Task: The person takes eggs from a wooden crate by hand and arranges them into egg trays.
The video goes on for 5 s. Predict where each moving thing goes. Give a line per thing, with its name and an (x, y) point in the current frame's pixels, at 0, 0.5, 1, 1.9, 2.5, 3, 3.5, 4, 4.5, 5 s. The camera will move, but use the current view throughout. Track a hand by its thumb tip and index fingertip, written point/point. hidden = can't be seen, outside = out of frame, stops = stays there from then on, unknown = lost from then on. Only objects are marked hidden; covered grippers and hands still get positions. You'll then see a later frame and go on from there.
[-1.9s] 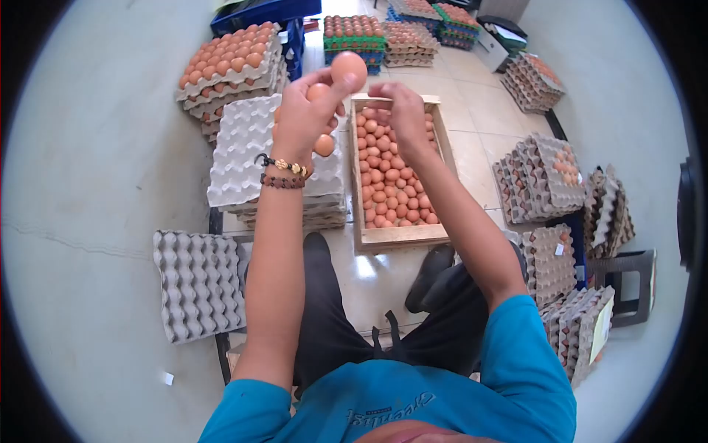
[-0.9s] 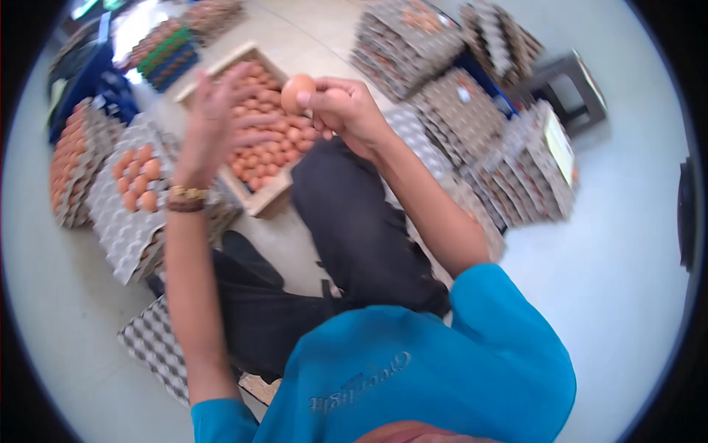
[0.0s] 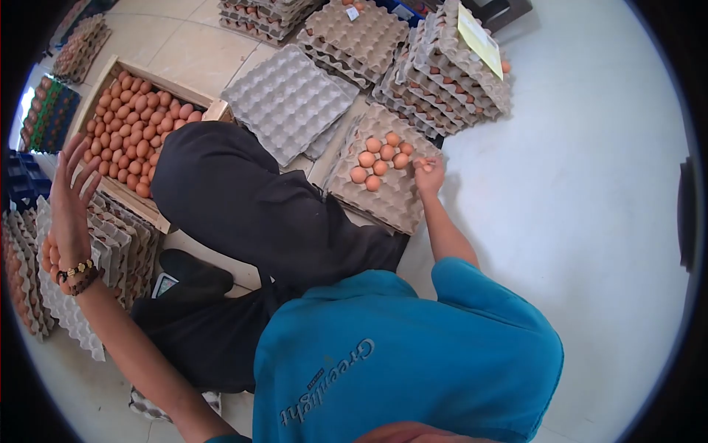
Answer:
pair of brown eggs: hidden hidden hidden (132, 111) (137, 111) (112, 161) (405, 114) (414, 138) (413, 136) (399, 131)
left hand: (60, 156)/(78, 137) (64, 161)/(79, 141) (40, 180)/(52, 157) unknown
right hand: (417, 161)/(427, 160) (437, 156)/(431, 153) (423, 127)/(425, 130) (132, 119)/(135, 98) (127, 102)/(132, 111) (111, 136)/(101, 148) (425, 87)/(398, 96) (414, 130)/(423, 133) (417, 130)/(426, 124) (400, 106)/(403, 106)

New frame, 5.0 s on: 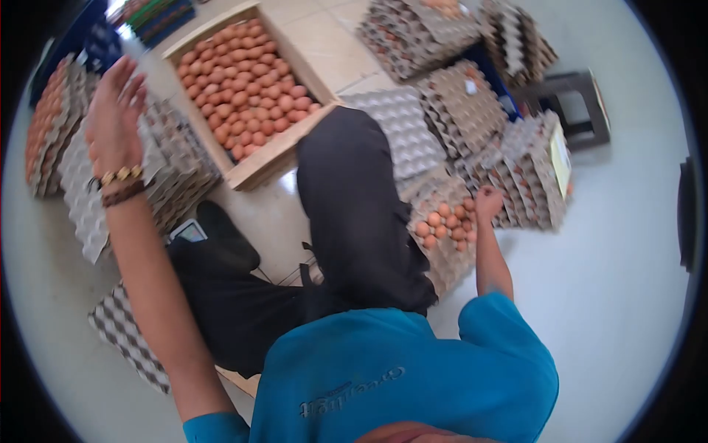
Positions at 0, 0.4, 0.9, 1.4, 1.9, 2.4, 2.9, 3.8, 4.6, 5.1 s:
brown egg: hidden hidden hidden hidden hidden hidden (210, 75) (117, 82) (106, 192) (108, 191)
brown egg: hidden hidden hidden hidden hidden hidden (235, 89) (266, 43) (276, 13) (262, 54)
brown egg: hidden hidden hidden hidden hidden hidden hidden (249, 28) (268, 1) (247, 25)
left hand: (113, 70)/(126, 59) (113, 56)/(129, 46) (100, 61)/(113, 53) (121, 47)/(131, 38) (130, 50)/(139, 39) (122, 53)/(131, 45) (138, 60)/(140, 54) (133, 102)/(131, 48) (109, 204)/(98, 183) (82, 160)/(79, 149)
right hand: (481, 188)/(482, 189) (313, 71)/(309, 65) (236, 110)/(223, 90) (254, 125)/(242, 107) (249, 116)/(239, 101) (236, 98)/(232, 85) (201, 80)/(207, 80) (253, 6)/(230, 20) outside (264, 7)/(233, 7)

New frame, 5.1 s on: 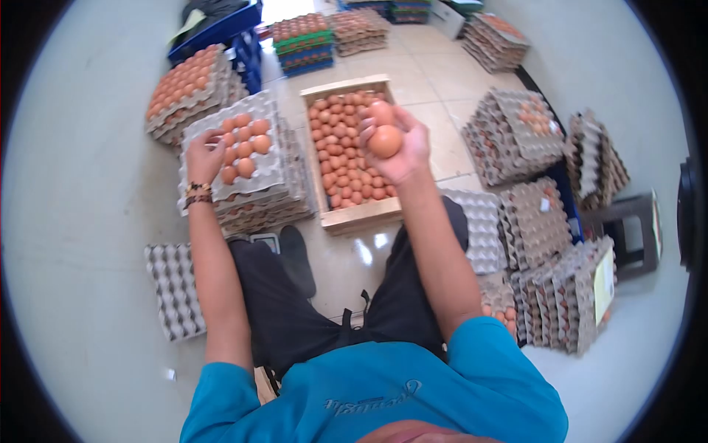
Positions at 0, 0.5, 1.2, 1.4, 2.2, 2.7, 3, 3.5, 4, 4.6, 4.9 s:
brown egg: (385, 141) (456, 245) (407, 258) (400, 259) (203, 188) (212, 179) stops
brown egg: (379, 114) (464, 206) (473, 226) (461, 233) (263, 159) stops
brown egg: hidden hidden hidden hidden hidden hidden hidden hidden hidden (353, 129) (335, 117)
left hand: (223, 141)/(223, 132) (294, 125)/(294, 115) (396, 238)/(423, 239) (383, 245)/(413, 243) (208, 198)/(194, 178) (211, 189)/(206, 170) (227, 168)/(229, 143) (341, 194)/(342, 195) (350, 199)/(350, 192) (329, 166)/(326, 156) (335, 121)/(330, 113)
right hand: (394, 108)/(374, 100) (485, 207)/(472, 182) (500, 222)/(480, 208) (492, 238)/(476, 207) (259, 170)/(260, 152) (325, 111)/(321, 104) (380, 148)/(388, 148) (373, 167)/(385, 151) (357, 158)/(367, 149) (344, 134)/(353, 122) (323, 132)/(327, 106)

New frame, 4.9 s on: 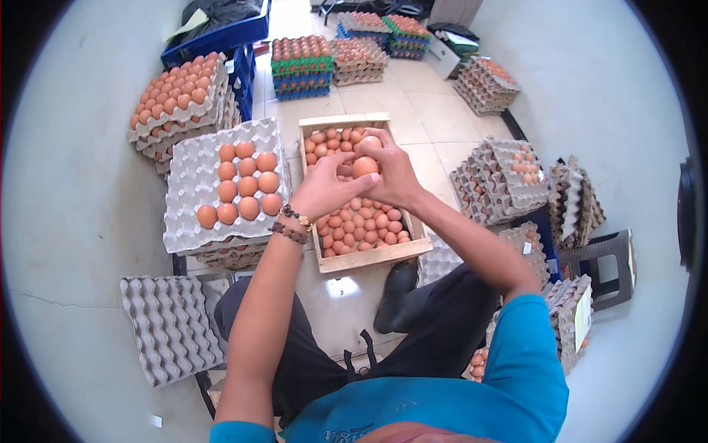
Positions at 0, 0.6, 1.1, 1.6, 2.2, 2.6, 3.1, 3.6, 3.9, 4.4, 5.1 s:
brown egg: (365, 168) (300, 150) (306, 198) (211, 195) stops
brown egg: (370, 145) (396, 163) (348, 185) (236, 181) (179, 183) (197, 172) (198, 160) hidden hidden hidden (211, 175)
brown egg: hidden (414, 196) (373, 196) (386, 187) (409, 173) (493, 224) (492, 360) (492, 365) (483, 376) (471, 377) hidden
left hand: (374, 177)/(361, 163) (294, 137)/(313, 129) (344, 198)/(336, 169) (241, 186)/(240, 175) (178, 161)/(183, 169) (206, 175)/(194, 160) (203, 160)/(196, 151) (204, 164)/(195, 151) (196, 160)/(184, 150) (243, 140)/(240, 122) (378, 186)/(370, 164)
right hand: (352, 184)/(359, 156) (411, 163)/(389, 143) (341, 201)/(344, 169) (355, 178)/(357, 155) (412, 135)/(396, 139) (504, 214)/(493, 206) (502, 357)/(497, 346) (504, 368)/(497, 353) (489, 373)/(485, 369) (467, 381)/(474, 375) (403, 229)/(400, 219)

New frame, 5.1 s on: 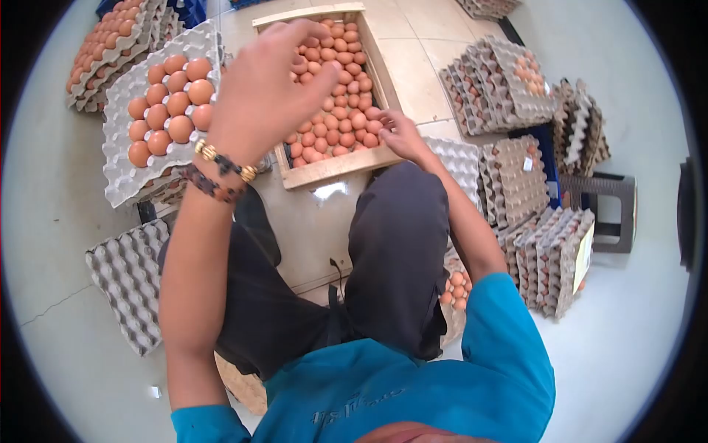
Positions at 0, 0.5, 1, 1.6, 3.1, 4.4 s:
brown egg: hidden hidden hidden hidden (391, 151) (486, 311)
brown egg: hidden hidden hidden hidden (450, 227) (491, 329)
left hand: (329, 63)/(317, 35) (320, 60)/(313, 37) (319, 52)/(310, 31) (316, 45)/(308, 30) (415, 92)/(434, 101) (119, 89)/(119, 70)
right hand: (383, 130)/(378, 117) (358, 145)/(355, 117) (355, 133)/(355, 113) (354, 135)/(357, 122) (453, 134)/(396, 113) (497, 313)/(493, 305)

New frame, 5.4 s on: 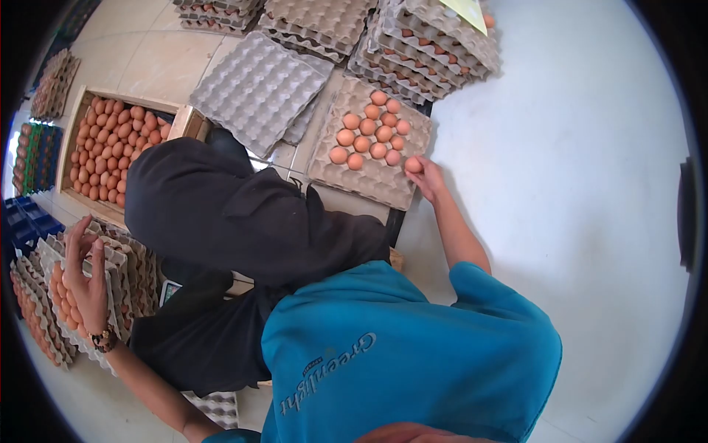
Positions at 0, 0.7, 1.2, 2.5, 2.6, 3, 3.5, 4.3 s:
brown egg: (413, 165) (355, 185) hidden hidden hidden hidden hidden hidden
handful of brown eggs: hidden hidden (157, 161) (171, 158) (171, 157) (172, 157) (166, 157) (148, 170)
left hand: (94, 242)/(86, 217) (111, 251)/(105, 229) (152, 168)/(154, 162) (172, 156)/(171, 164) (174, 155)/(171, 163) (176, 157)/(168, 165) (170, 157)/(163, 157) (142, 162)/(148, 151)
right hand: (418, 156)/(412, 157) (229, 49)/(228, 45) (151, 136)/(158, 136) (178, 154)/(166, 151) (177, 155)/(165, 152) (180, 154)/(165, 154) (176, 152)/(167, 148) (161, 156)/(164, 146)

